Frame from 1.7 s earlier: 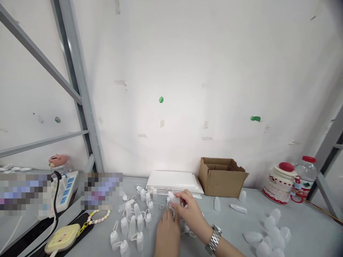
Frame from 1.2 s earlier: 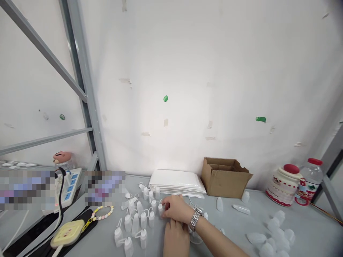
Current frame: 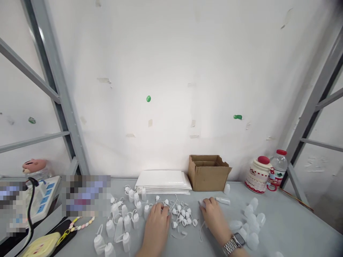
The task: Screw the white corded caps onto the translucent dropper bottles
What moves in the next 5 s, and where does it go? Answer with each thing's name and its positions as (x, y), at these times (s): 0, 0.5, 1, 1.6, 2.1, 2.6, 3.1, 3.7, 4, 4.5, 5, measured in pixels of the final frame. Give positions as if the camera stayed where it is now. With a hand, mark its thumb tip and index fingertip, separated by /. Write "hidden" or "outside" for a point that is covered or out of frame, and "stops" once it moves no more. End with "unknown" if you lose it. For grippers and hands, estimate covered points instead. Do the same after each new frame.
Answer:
translucent dropper bottle: (203, 204) (187, 207) (176, 224) (179, 221) (182, 219) (183, 220) (183, 221) (180, 220) (182, 222) (182, 225) (180, 221)
white corded cap: (166, 206) (168, 207) (172, 216) (176, 212) stops
left hand: (164, 214)/(169, 212) (169, 205)/(167, 208) (174, 209)/(172, 210) (177, 212)/(174, 211) (176, 213)/(180, 208) (175, 213)/(180, 205) (176, 215)/(181, 210) (173, 214)/(182, 212) stops
right hand: (205, 205)/(202, 204) (186, 208)/(184, 203) (174, 224)/(171, 229) (177, 221)/(175, 222) (178, 224)/(174, 212) (181, 223)/(177, 216) (180, 225)/(176, 216) (179, 223)/(177, 237) (183, 219)/(176, 228) (182, 220)/(175, 236) (179, 220)/(179, 239)

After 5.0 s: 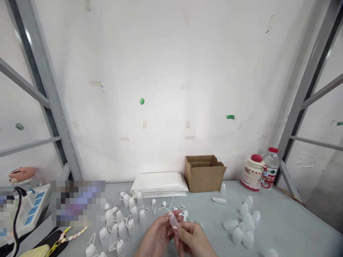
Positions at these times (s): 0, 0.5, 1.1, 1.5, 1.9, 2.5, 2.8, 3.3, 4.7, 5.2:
translucent dropper bottle: (175, 223) (175, 226) (177, 226) (177, 226) (177, 228) (174, 235) (177, 224) (179, 225) (174, 226) (173, 226)
white corded cap: (171, 215) (171, 217) (173, 213) (174, 214) (173, 215) (169, 222) (173, 213) (173, 216) (171, 214) (170, 216)
left hand: (169, 216)/(179, 212) (170, 217)/(176, 214) (171, 217)/(179, 211) (173, 217)/(179, 213) (172, 217)/(179, 214) (173, 219)/(177, 222) (169, 214)/(177, 211) (172, 213)/(175, 213) (169, 210)/(169, 205) (169, 210)/(168, 213)
right hand: (174, 223)/(175, 242) (172, 226)/(170, 239) (182, 220)/(172, 231) (181, 220)/(174, 232) (180, 223)/(173, 234) (177, 229)/(169, 246) (178, 223)/(171, 234) (173, 226)/(172, 224) (175, 225)/(173, 237) (174, 227)/(171, 236)

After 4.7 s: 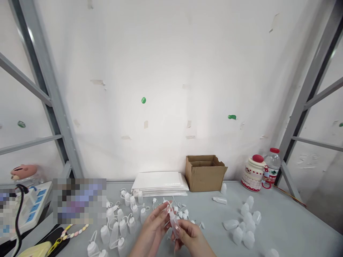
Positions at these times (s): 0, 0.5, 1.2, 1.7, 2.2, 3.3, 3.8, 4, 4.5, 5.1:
translucent dropper bottle: (175, 225) (174, 225) (177, 224) (177, 219) (176, 221) (180, 212) (174, 220) (174, 225) (177, 226) (175, 223)
white corded cap: (171, 213) (171, 215) (172, 216) (170, 213) (170, 214) (173, 206) (170, 214) (169, 215) (172, 218) (172, 216)
left hand: (170, 209)/(169, 204) (170, 209)/(169, 212) (171, 212)/(170, 212) (168, 210)/(169, 208) (169, 209)/(168, 210) (168, 208)/(168, 215) (169, 209)/(172, 209) (168, 208)/(171, 210) (171, 211)/(176, 213) (171, 211)/(174, 214)
right hand: (176, 224)/(174, 236) (175, 226)/(171, 235) (180, 217)/(176, 223) (178, 221)/(178, 223) (182, 211)/(174, 234) (182, 216)/(182, 218) (179, 219)/(177, 231) (180, 215)/(173, 240) (180, 221)/(176, 238) (178, 221)/(173, 232)

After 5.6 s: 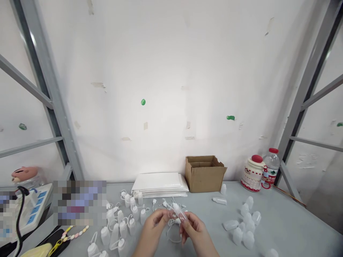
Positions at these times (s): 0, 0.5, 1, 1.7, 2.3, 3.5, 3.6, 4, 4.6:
translucent dropper bottle: (181, 214) (177, 222) (178, 223) (178, 225) (178, 221) (162, 198) (155, 197) (149, 198) (149, 201)
white corded cap: (175, 206) (169, 216) (170, 216) (170, 219) (172, 214) (160, 193) (154, 193) (149, 195) (148, 196)
left hand: (171, 211)/(173, 214) (160, 204)/(161, 202) (164, 204)/(169, 208) (167, 208)/(172, 213) (166, 205)/(170, 208) (170, 232)/(174, 220) (170, 233)/(174, 220) (171, 235)/(175, 224) (170, 231)/(175, 223)
right hand: (182, 215)/(177, 220) (175, 224)/(175, 225) (176, 225)/(175, 227) (175, 228)/(176, 230) (177, 221)/(174, 227) (162, 200)/(163, 202) (155, 200)/(156, 200) (148, 200)/(149, 194) (150, 208)/(151, 206)

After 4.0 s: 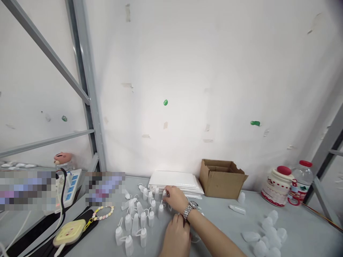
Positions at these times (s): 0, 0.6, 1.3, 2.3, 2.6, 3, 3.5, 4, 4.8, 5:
translucent dropper bottle: (237, 209) (237, 209) (237, 209) (235, 205) (232, 204) (220, 211) (223, 212) (192, 218) stops
left hand: (186, 234)/(189, 224) (185, 230)/(189, 223) (186, 211)/(182, 210) (185, 207)/(182, 213) (183, 206)/(181, 212) (183, 205)/(180, 211) (185, 207)/(183, 203) (186, 206)/(187, 204) (186, 209)/(188, 205) (188, 212)/(192, 207)
right hand: (163, 196)/(164, 190) (166, 205)/(166, 202) (194, 210)/(192, 214) (233, 208)/(226, 206) (232, 209)/(223, 210) (225, 213)/(216, 209) (231, 214)/(222, 212) (189, 220)/(187, 218) (188, 224)/(186, 215) (190, 223)/(187, 214)

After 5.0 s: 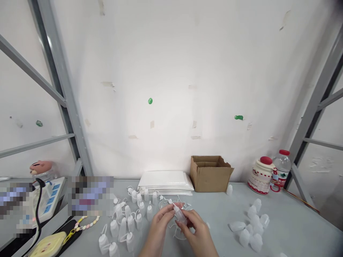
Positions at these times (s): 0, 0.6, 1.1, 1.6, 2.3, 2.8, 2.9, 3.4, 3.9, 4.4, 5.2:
translucent dropper bottle: (180, 216) (181, 218) (178, 221) (178, 223) (181, 226) (180, 216) (180, 217) (179, 217) (180, 219) stops
left hand: (175, 211)/(180, 205) (176, 211)/(183, 206) (175, 211)/(184, 210) (172, 211)/(181, 211) (177, 211)/(185, 213) (173, 208)/(181, 203) (173, 208)/(181, 203) (173, 210)/(181, 205) (174, 209)/(180, 209) (175, 211)/(181, 207) (178, 217)/(182, 214)
right hand: (178, 221)/(176, 213) (179, 223)/(176, 213) (178, 224)/(175, 230) (179, 225)/(172, 227) (183, 227)/(174, 227) (180, 218)/(177, 223) (181, 218)/(176, 223) (181, 219)/(176, 223) (182, 221)/(175, 224) (175, 225)/(177, 223) (174, 226)/(179, 228)

